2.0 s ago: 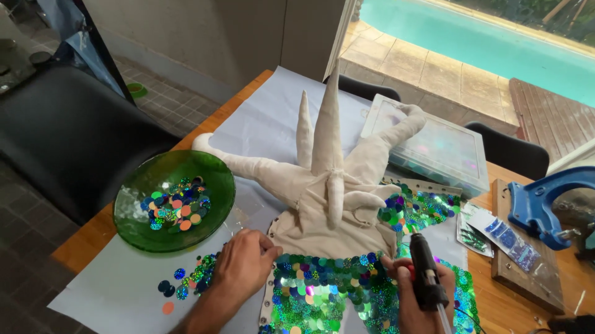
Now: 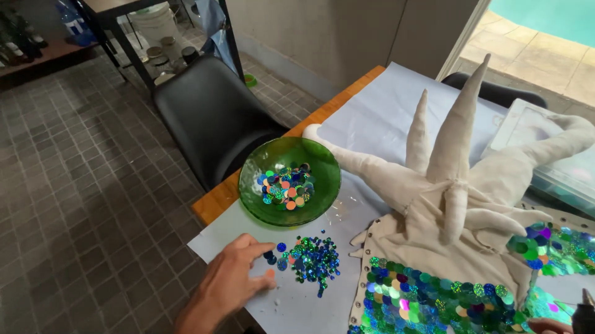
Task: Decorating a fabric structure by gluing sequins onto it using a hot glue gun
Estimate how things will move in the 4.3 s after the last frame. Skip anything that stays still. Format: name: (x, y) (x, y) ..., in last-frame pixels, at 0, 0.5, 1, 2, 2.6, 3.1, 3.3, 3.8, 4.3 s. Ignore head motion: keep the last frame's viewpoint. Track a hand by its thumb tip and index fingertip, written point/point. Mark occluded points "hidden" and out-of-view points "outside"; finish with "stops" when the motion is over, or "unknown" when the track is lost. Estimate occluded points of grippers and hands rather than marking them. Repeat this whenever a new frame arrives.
black hot glue gun: hidden (580, 327) outside (414, 267) (416, 270) (415, 270) (415, 272) (427, 281) (465, 317)
green round sequin: hidden hidden hidden (368, 249) (370, 252) (372, 253) (373, 253) (376, 254) (379, 254)
left hand: (277, 278)/(274, 245) (290, 260)/(294, 241) (298, 251)/(301, 245) (364, 248)/(368, 244) (366, 256)/(368, 251) (367, 253)/(371, 248) (368, 252)/(365, 244) (370, 252)/(366, 245) (368, 253)/(375, 244)

